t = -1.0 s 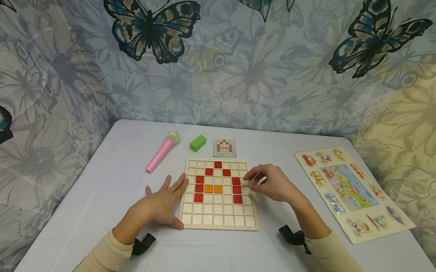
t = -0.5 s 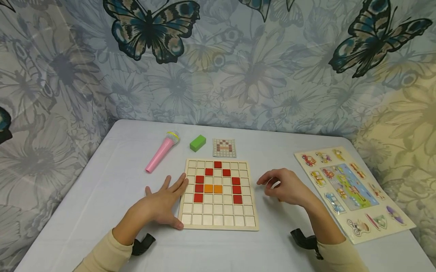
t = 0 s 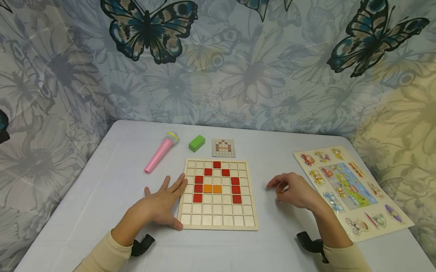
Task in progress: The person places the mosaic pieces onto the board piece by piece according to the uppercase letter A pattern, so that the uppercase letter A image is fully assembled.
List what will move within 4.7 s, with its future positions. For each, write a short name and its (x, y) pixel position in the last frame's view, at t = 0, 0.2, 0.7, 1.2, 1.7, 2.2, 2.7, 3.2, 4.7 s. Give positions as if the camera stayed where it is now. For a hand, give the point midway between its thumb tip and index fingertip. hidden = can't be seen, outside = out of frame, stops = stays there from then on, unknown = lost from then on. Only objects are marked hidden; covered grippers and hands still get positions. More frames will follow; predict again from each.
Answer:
orange square mosaic tile: hidden (280, 195) (281, 197) (280, 196) (279, 195) (271, 192) (262, 189) (250, 185) (229, 188)
right hand: (280, 195) (282, 196) (287, 200) (286, 199) (285, 198) (276, 195) (267, 192) (255, 187) (234, 190)

